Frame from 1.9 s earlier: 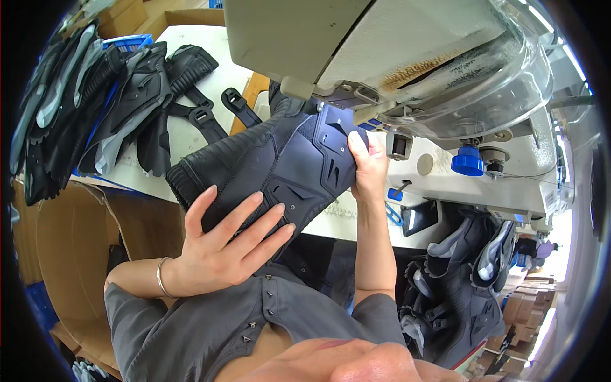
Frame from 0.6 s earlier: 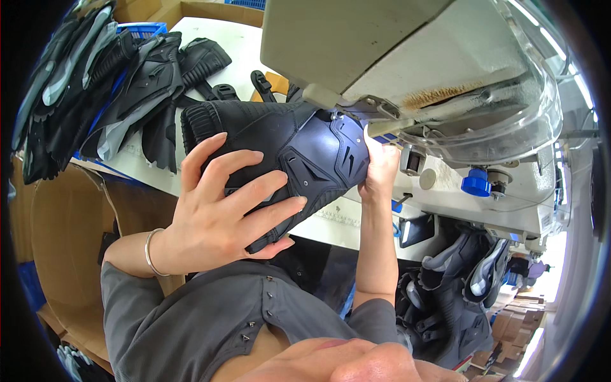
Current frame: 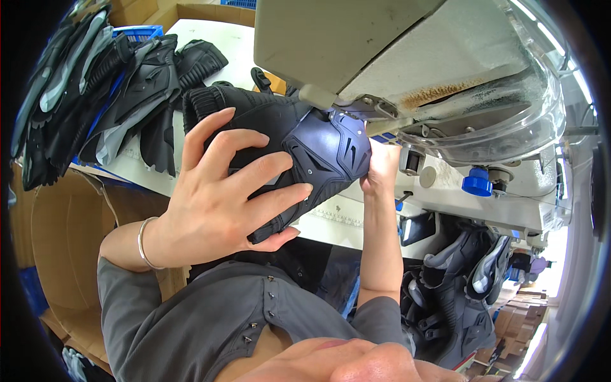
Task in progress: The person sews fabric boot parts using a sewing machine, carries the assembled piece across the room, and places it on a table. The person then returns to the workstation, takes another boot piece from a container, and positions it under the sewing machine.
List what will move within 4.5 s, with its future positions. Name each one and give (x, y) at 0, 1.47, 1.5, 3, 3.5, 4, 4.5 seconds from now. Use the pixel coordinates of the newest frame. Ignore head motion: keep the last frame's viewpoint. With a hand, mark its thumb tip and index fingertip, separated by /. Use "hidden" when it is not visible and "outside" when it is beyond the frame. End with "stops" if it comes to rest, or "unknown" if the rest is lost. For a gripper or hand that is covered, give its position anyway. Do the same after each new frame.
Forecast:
black boot upper: (282, 148) (276, 122) (275, 121) (283, 106) (278, 108) (280, 106) (283, 105)
left hand: (271, 229)/(296, 195) (241, 163)/(261, 136) (240, 160)/(259, 134) (227, 103)/(253, 86) (224, 104)/(252, 88) (229, 104)/(255, 85) (232, 109)/(257, 87)
right hand: (369, 131)/(370, 121) (367, 144)/(359, 139) (368, 144)/(359, 138) (340, 160)/(331, 153) (339, 160)/(328, 154) (345, 154)/(335, 151) (352, 148)/(340, 146)

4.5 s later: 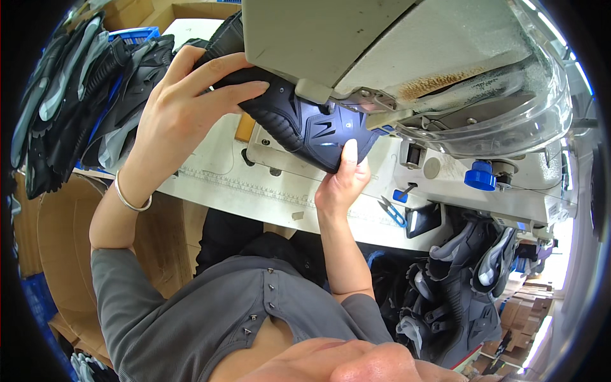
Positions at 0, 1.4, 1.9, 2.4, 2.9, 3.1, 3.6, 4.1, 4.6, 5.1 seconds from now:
black boot upper: (281, 100) (241, 134) (238, 170) (239, 147) (243, 146) (242, 145) (245, 125) (246, 101) (255, 80) (241, 100)
left hand: (229, 107)/(253, 83) (215, 178)/(212, 160) (206, 222)/(206, 217) (216, 201)/(210, 186) (214, 195)/(209, 179) (216, 196)/(211, 183) (216, 176)/(217, 156) (209, 139)/(219, 108) (226, 90)/(234, 63) (188, 110)/(205, 76)
right hand: (353, 141)/(341, 139) (443, 203)/(436, 191) (286, 190)/(281, 188) (301, 160)/(292, 158) (302, 155)/(295, 161) (301, 174)/(298, 171) (313, 161)/(307, 154) (309, 150)/(308, 145) (311, 165)/(319, 147) (286, 157)/(304, 140)

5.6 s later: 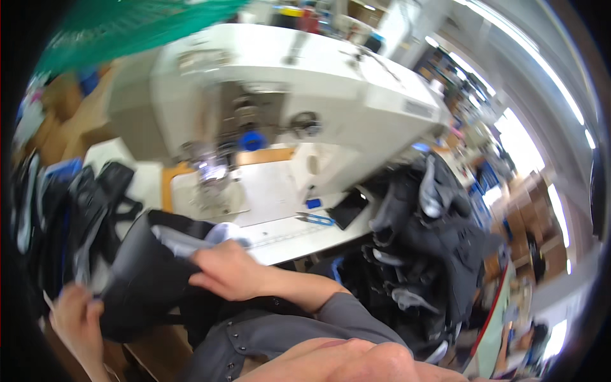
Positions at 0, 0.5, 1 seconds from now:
black boot upper: (158, 277) (182, 273) (170, 212)
left hand: (93, 301)/(79, 279) (177, 192)/(185, 208) (140, 248)/(150, 210)
right hand: (193, 280)/(199, 265) (205, 231)/(203, 225) (219, 193)/(214, 189)

